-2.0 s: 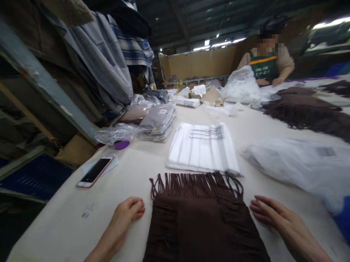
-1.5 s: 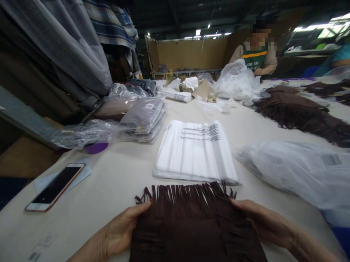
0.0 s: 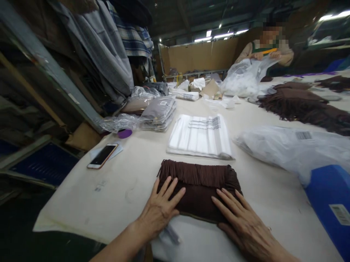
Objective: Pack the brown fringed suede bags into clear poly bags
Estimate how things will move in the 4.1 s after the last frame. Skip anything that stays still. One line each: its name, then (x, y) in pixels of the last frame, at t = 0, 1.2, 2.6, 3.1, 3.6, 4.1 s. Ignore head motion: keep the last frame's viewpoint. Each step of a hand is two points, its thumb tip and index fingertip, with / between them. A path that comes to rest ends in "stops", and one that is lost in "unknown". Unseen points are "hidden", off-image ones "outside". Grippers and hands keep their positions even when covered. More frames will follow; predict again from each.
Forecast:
brown cardboard hang tag: hidden hidden (138, 183) (150, 182) hidden hidden
left hand: (173, 211)/(186, 191) (137, 218)/(135, 211) (138, 186)/(138, 189) (155, 181)/(152, 186) (166, 181)/(162, 187) (159, 186)/(160, 190)
right hand: (222, 220)/(211, 200) (155, 208)/(143, 203) (165, 203)/(157, 195) (191, 211)/(176, 206) (189, 209)/(178, 204) (190, 207)/(178, 204)

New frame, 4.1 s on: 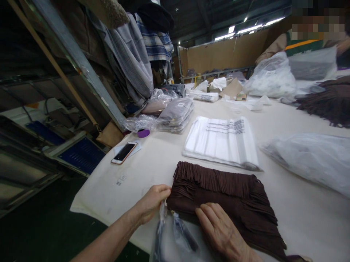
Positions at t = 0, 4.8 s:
brown fringed suede bag: (223, 204) (275, 185)
crumpled translucent plastic sack: (311, 160) outside
left hand: (175, 190)/(175, 194) outside/(346, 229)
right hand: (208, 220)/(194, 213) outside

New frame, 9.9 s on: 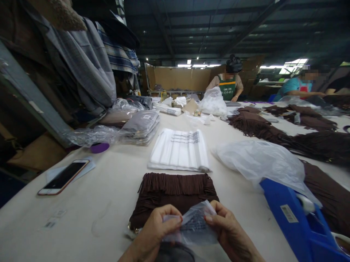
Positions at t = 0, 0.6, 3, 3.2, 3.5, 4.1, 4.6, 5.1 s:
brown fringed suede bag: (175, 202) (175, 202) (180, 191) (178, 190) (176, 184) stops
small clear poly bag: (192, 224) (196, 224) (182, 194) (180, 195) (181, 189) (179, 189) (178, 193) (178, 193)
left hand: (183, 221)/(182, 220) (184, 218)/(181, 218) (176, 197)/(182, 184) (177, 197)/(182, 183) (177, 192)/(182, 184) (179, 196)/(181, 184) (176, 163)/(176, 163) (162, 153)/(164, 157)
right hand: (206, 217)/(213, 217) (210, 207)/(208, 211) unknown

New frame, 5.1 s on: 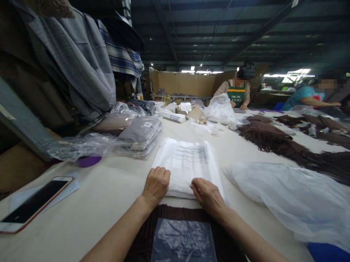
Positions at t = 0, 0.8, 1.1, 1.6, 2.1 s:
left hand: (164, 175)/(166, 179) (131, 174)/(134, 179) (142, 180)/(141, 179) (138, 184)/(137, 178) (142, 189)/(141, 190)
right hand: (194, 186)/(192, 189) (223, 184)/(214, 181) (223, 182)/(221, 179) (230, 186)/(231, 182) (225, 198)/(226, 201)

